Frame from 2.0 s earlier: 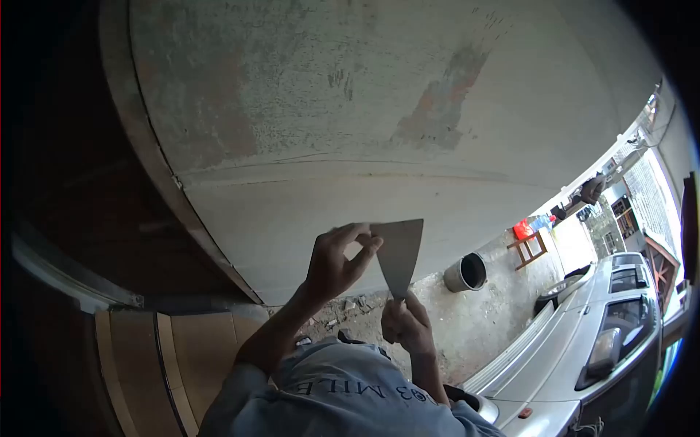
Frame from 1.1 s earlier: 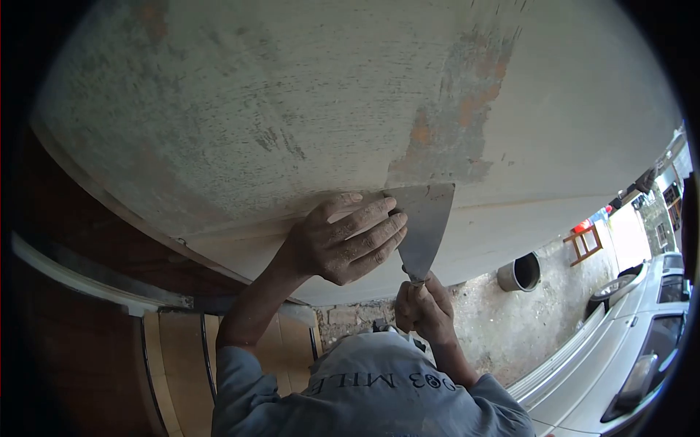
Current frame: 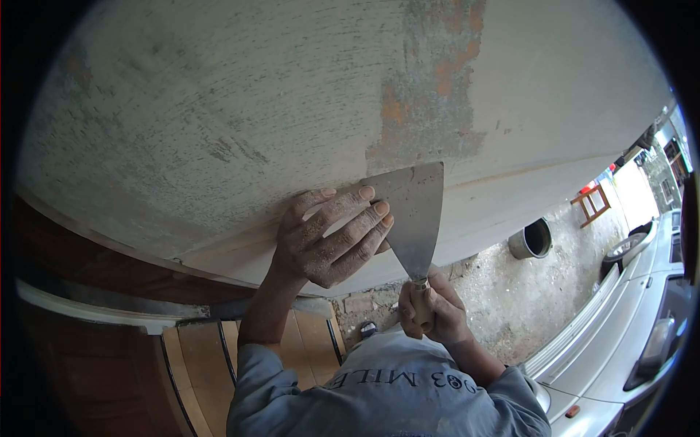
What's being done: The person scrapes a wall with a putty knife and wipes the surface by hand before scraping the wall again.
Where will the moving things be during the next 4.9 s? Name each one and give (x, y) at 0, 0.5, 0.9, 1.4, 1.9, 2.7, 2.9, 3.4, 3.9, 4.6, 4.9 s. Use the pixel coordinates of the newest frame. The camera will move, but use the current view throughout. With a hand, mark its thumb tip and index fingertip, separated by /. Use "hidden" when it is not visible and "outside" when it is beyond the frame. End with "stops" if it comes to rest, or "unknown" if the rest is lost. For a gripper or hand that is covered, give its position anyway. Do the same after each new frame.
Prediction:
right hand: (434, 288)/(406, 258) (434, 300)/(420, 250) (429, 297)/(411, 260) (423, 292)/(403, 261) (423, 294)/(405, 261) (424, 296)/(422, 247) (422, 298)/(423, 249) (424, 297)/(424, 249) stops

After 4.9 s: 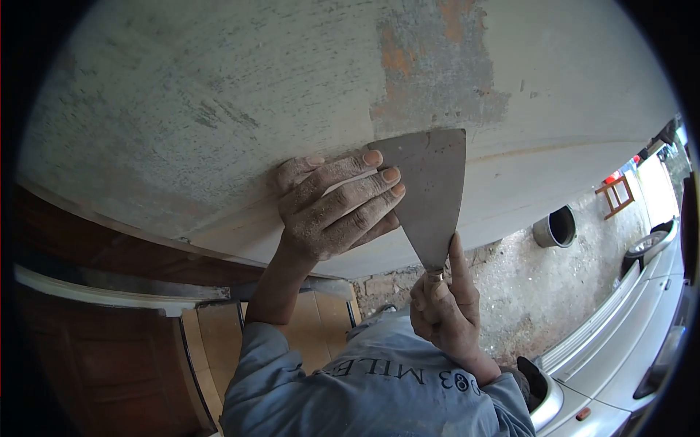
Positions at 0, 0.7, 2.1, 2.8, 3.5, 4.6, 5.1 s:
metal putty knife with wooden handle: (428, 201) (425, 194) (427, 200) (427, 201) (424, 205) (424, 200) (419, 190)
right hand: (440, 286)/(446, 233) (437, 284)/(445, 228) (436, 281)/(446, 227) (434, 279)/(443, 227) (432, 285)/(443, 233) (430, 276)/(443, 224) (429, 264)/(439, 216)

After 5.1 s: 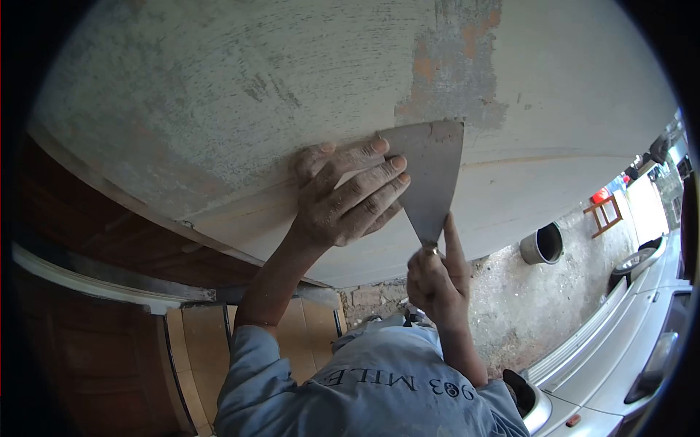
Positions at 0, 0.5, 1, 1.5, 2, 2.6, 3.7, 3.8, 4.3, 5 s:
metal putty knife with wooden handle: (425, 186) (490, 278) (415, 330) (444, 367) (439, 413) (448, 420) (441, 286) (447, 246) (435, 188) (431, 194)
left hand: (403, 198)/(403, 186) (412, 232)/(423, 221) (412, 333)/(409, 302) (394, 357)/(392, 338) (413, 401)/(415, 399) (419, 414)/(422, 411) (379, 267)/(394, 253) (390, 235)/(412, 231) (405, 201)/(406, 179) (403, 198)/(402, 183)
right hand: (431, 255)/(440, 214) (472, 323)/(490, 296) (419, 369)/(427, 342) (449, 401)/(455, 382) outside/(452, 420) outside/(454, 425) (438, 347)/(421, 303) (444, 323)/(430, 274) (442, 264)/(422, 226) (443, 279)/(437, 218)

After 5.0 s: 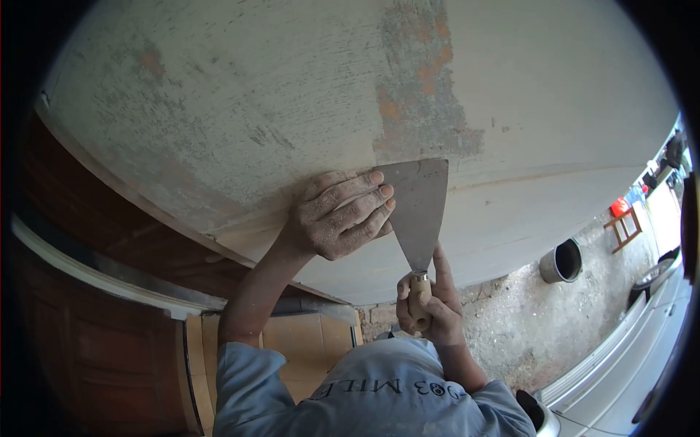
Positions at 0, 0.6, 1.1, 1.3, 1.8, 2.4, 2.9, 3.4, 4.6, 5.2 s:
left hand: (390, 220)/(387, 208) (395, 228)/(389, 208) (397, 220)/(388, 195) (395, 219)/(386, 195) (392, 221)/(387, 196) (389, 214)/(384, 197) (387, 223)/(381, 199) (380, 219)/(379, 200) (376, 218)/(377, 196) (381, 222)/(380, 203)
right hand: (426, 293)/(427, 238) (427, 280)/(434, 238) (428, 278)/(441, 234) (426, 274)/(441, 230) (428, 281)/(436, 236) (421, 284)/(433, 241) (421, 280)/(430, 240) (417, 284)/(429, 243) stops

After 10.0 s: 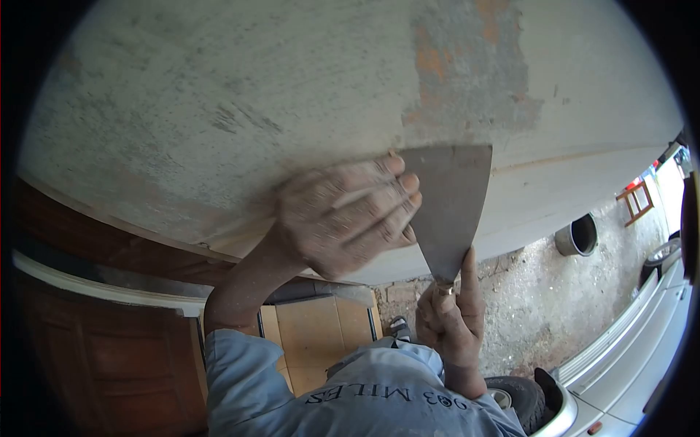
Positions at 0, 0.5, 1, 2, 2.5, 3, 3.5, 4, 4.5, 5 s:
metal putty knife with wooden handle: (445, 214) (446, 211) (444, 210) (445, 206) (449, 206) (450, 206) (451, 205) (505, 261) (479, 329) (437, 336)
left hand: (412, 228)/(408, 201) (409, 223)/(410, 199) (411, 221)/(412, 194) (410, 219)/(412, 192) (413, 215)/(415, 191) (413, 217)/(415, 193) (415, 208)/(419, 187) (386, 173)/(360, 98) (453, 313)/(442, 283) (398, 320)/(400, 316)
right hand: (444, 299)/(461, 241) (444, 298)/(461, 239) (445, 296)/(462, 238) (452, 294)/(465, 238) (454, 294)/(465, 238) (453, 298)/(465, 239) (450, 295)/(469, 236) (489, 318)/(511, 281) (470, 372)/(494, 329) (442, 385)/(459, 346)

